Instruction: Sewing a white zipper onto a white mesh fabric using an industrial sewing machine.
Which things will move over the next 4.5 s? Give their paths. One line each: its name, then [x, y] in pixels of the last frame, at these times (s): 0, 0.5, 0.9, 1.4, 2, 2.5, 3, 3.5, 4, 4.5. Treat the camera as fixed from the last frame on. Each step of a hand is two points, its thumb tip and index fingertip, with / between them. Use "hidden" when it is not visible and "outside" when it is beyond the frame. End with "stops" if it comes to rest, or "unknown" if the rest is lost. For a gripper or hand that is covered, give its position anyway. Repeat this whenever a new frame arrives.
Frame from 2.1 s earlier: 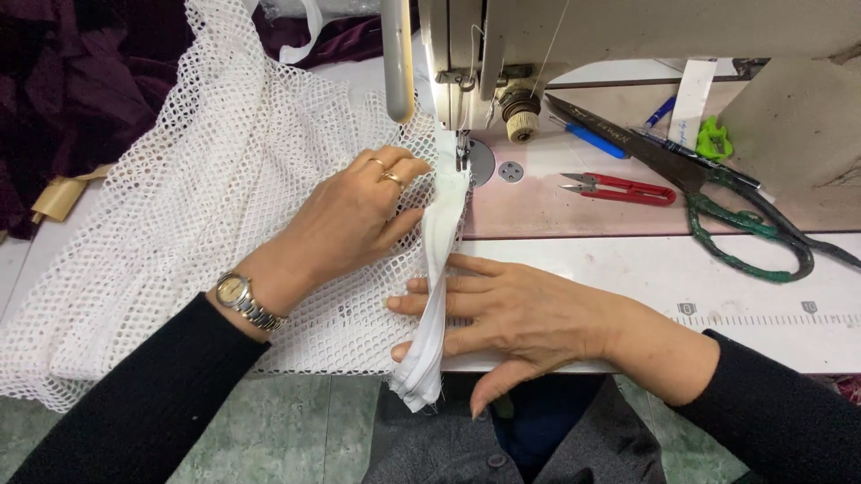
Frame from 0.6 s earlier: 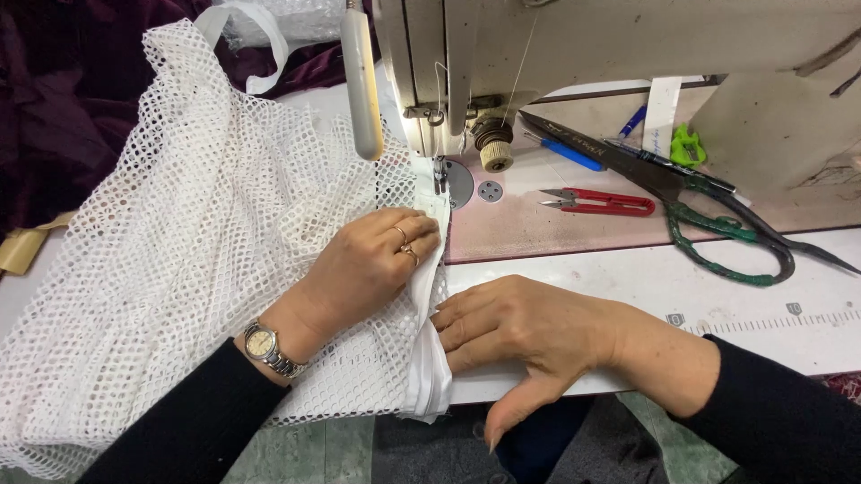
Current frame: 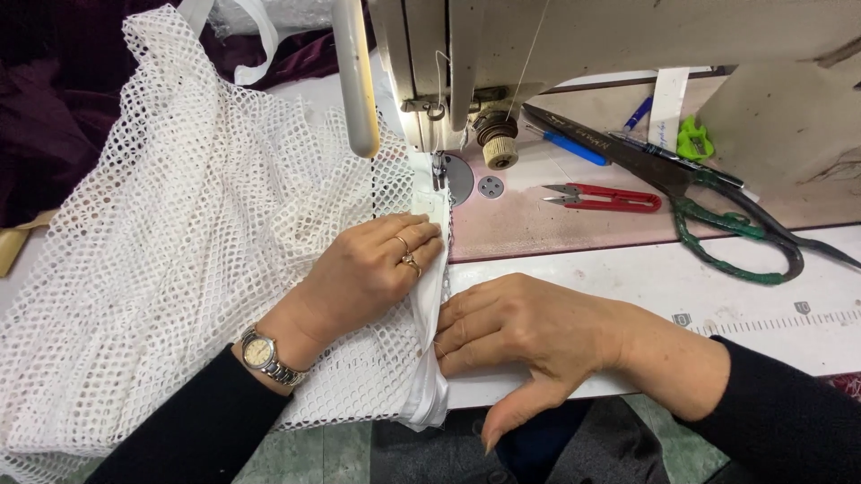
left hand: [437, 251]/[438, 245] [435, 253]/[442, 246] [445, 254]/[444, 247] [437, 270]/[443, 256] [430, 277]/[437, 250] [432, 266]/[430, 252] [433, 265]/[439, 246] [431, 262]/[444, 239] stops
right hand: [485, 449]/[443, 379] [482, 447]/[443, 377] [482, 445]/[443, 377] [475, 304]/[470, 293] [461, 223]/[449, 213] [456, 220]/[447, 210] [462, 209]/[451, 201] stops

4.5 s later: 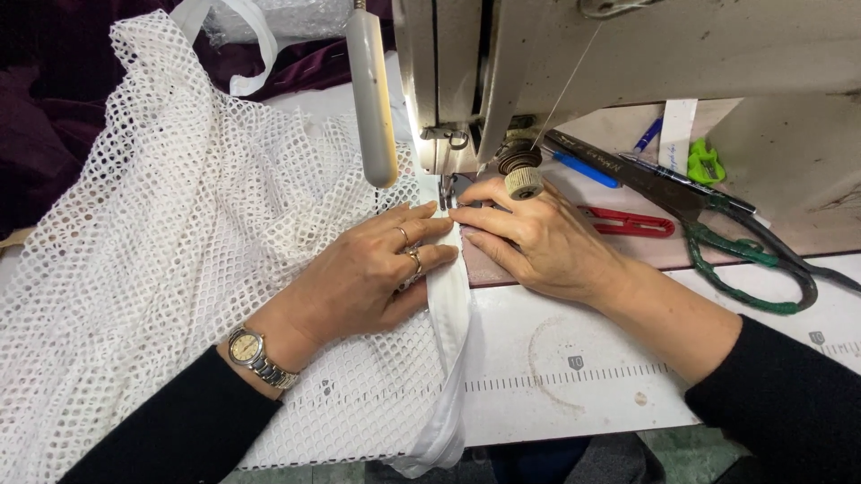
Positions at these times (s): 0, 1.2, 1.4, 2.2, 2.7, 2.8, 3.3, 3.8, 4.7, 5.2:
white zipper: [449, 307] [430, 324] [424, 325] [442, 336] [447, 330] [447, 332] [453, 333] [444, 322] [449, 310] [449, 311]
white mesh fabric: [219, 269] [209, 288] [200, 300] [201, 300] [213, 294] [213, 296] [208, 297] [201, 288] [217, 266] [221, 261]
left hand: [440, 279]/[452, 255] [432, 296]/[434, 276] [419, 286]/[431, 270] [434, 305]/[447, 292] [433, 307]/[448, 296] [432, 305]/[447, 295] [431, 308]/[455, 299] [439, 311]/[451, 284] [440, 311]/[454, 280] [447, 313]/[454, 278]
right hand: [470, 235]/[458, 224] [465, 335]/[457, 309] [464, 439]/[441, 378] outside/[463, 411] [483, 449]/[465, 375] [484, 442]/[468, 375] [480, 444]/[474, 376] [480, 249]/[468, 239] [465, 251]/[457, 239] [465, 251]/[451, 227]

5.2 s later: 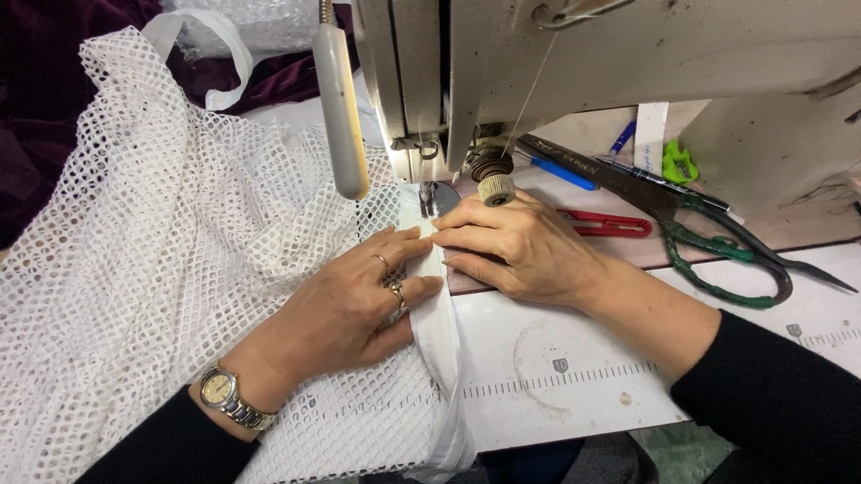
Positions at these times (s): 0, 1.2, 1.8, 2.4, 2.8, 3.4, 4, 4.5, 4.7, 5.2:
white zipper: [433, 320] [449, 330] [451, 327] [435, 307] [475, 293] [511, 253] [518, 245] [524, 238] [524, 238] [531, 247]
white mesh fabric: [199, 280] [190, 299] [186, 293] [192, 285] [187, 297] [183, 292] [188, 294] [186, 300] stops
left hand: [432, 322]/[438, 286] [458, 327]/[447, 278] [468, 334]/[454, 270] [428, 290]/[389, 265] [426, 245]/[421, 248] [400, 226]/[400, 227] [413, 227]/[410, 232] [413, 248]/[414, 246] [414, 248]/[415, 249] [408, 219]/[404, 238]
right hand: [447, 259]/[433, 235] [447, 258]/[435, 235] [446, 258]/[433, 235] [445, 260]/[433, 237] [440, 262]/[438, 226] [489, 193]/[479, 204] [471, 185]/[467, 194] [458, 151]/[466, 191] [447, 161]/[457, 191] [442, 205]/[438, 204]

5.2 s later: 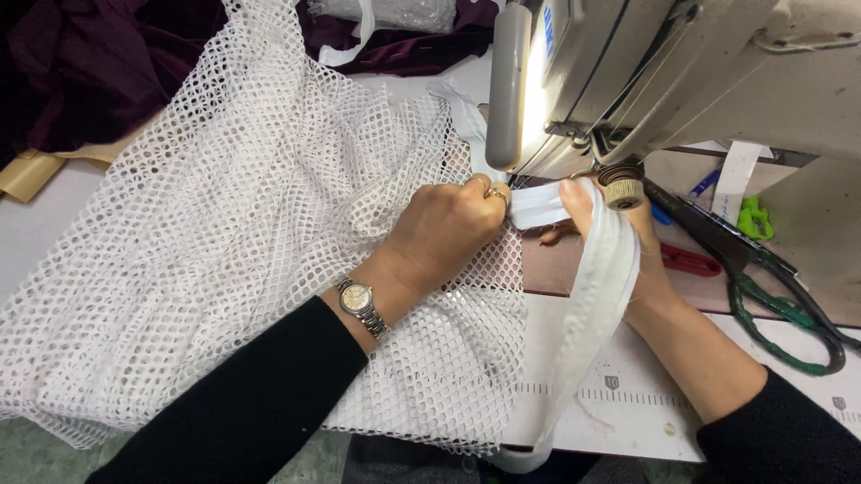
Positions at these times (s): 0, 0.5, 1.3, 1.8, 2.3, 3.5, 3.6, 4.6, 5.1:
white zipper: [607, 262] [486, 287] [458, 268] [462, 272] [478, 281] [531, 290] [551, 294] [540, 267] [554, 261]
white mesh fabric: [276, 235] [284, 227] [298, 216] [300, 217] [295, 220] [284, 222] [284, 222] [258, 224] [249, 230]
left hand: [483, 210]/[476, 227] [497, 221]/[486, 210] [485, 183]/[462, 212] [491, 187]/[461, 214] [506, 205]/[478, 216] [517, 266]/[522, 265] [520, 279]/[526, 277] [476, 216]/[485, 199] [472, 219]/[487, 206]
right hand: [533, 202]/[527, 200] [552, 245]/[526, 245] [543, 238]/[512, 228] [535, 242]/[507, 227] [514, 229]/[515, 213] [538, 222]/[524, 225] [528, 229]/[524, 229] [523, 220]/[516, 214] [544, 224]/[535, 216]

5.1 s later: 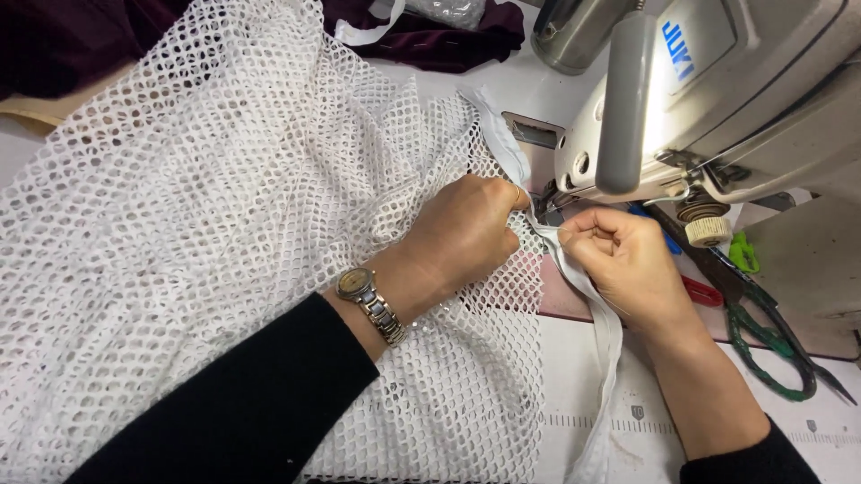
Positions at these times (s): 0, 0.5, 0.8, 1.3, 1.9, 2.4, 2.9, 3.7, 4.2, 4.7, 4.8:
white zipper: [585, 285] [591, 293] [600, 315] [595, 291] [590, 306] [588, 296] [580, 295] [586, 292] [587, 291] stops
white mesh fabric: [269, 235] [271, 240] [275, 238] [281, 239] [268, 241] [263, 243] [255, 231] [246, 225] [250, 233] stops
left hand: [506, 235]/[519, 222] [522, 227]/[511, 240] [510, 230]/[514, 241] [514, 237]/[519, 241] [507, 253]/[512, 236] [507, 249]/[517, 237] [499, 239]/[510, 230] [523, 223]/[511, 221] [499, 203]/[516, 215] [505, 196]/[518, 214] [508, 194]/[526, 197]
right hand: [570, 245]/[560, 236] [567, 244]/[556, 234] [551, 244]/[550, 237] [551, 233]/[545, 230] [549, 245]/[545, 241] [556, 250]/[544, 231] [548, 250]/[546, 238] [556, 247]/[554, 237] [567, 247]/[567, 235] [572, 242]/[570, 229] [573, 241]/[569, 227]

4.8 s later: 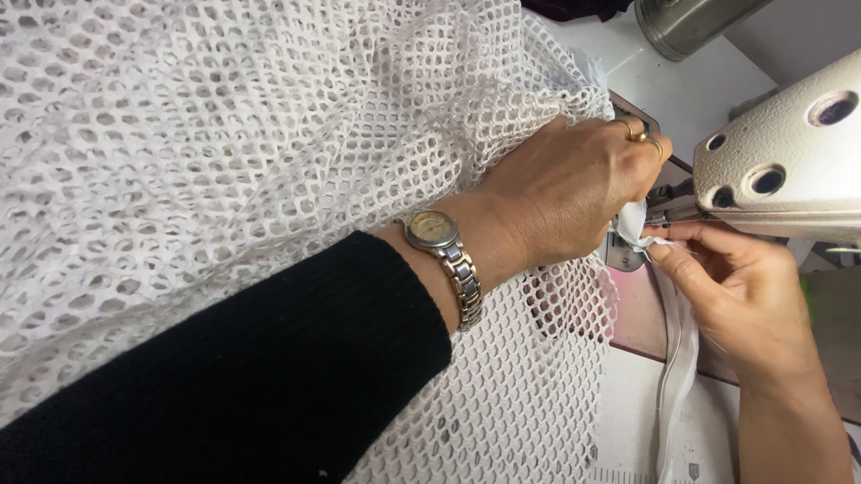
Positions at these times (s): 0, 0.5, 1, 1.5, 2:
white zipper: [673, 302] [665, 268] [666, 265] [675, 305] [642, 315]
white mesh fabric: [323, 188] [321, 185] [326, 186] [330, 184] [327, 171]
left hand: [605, 184]/[636, 191] [599, 192]/[603, 209] [602, 191]/[613, 201] [596, 181]/[617, 198] [647, 184]/[638, 199]
right hand: [652, 248]/[647, 232] [639, 253]/[642, 232] [640, 246]/[644, 236] [639, 243]/[648, 230] [630, 293]/[621, 251]

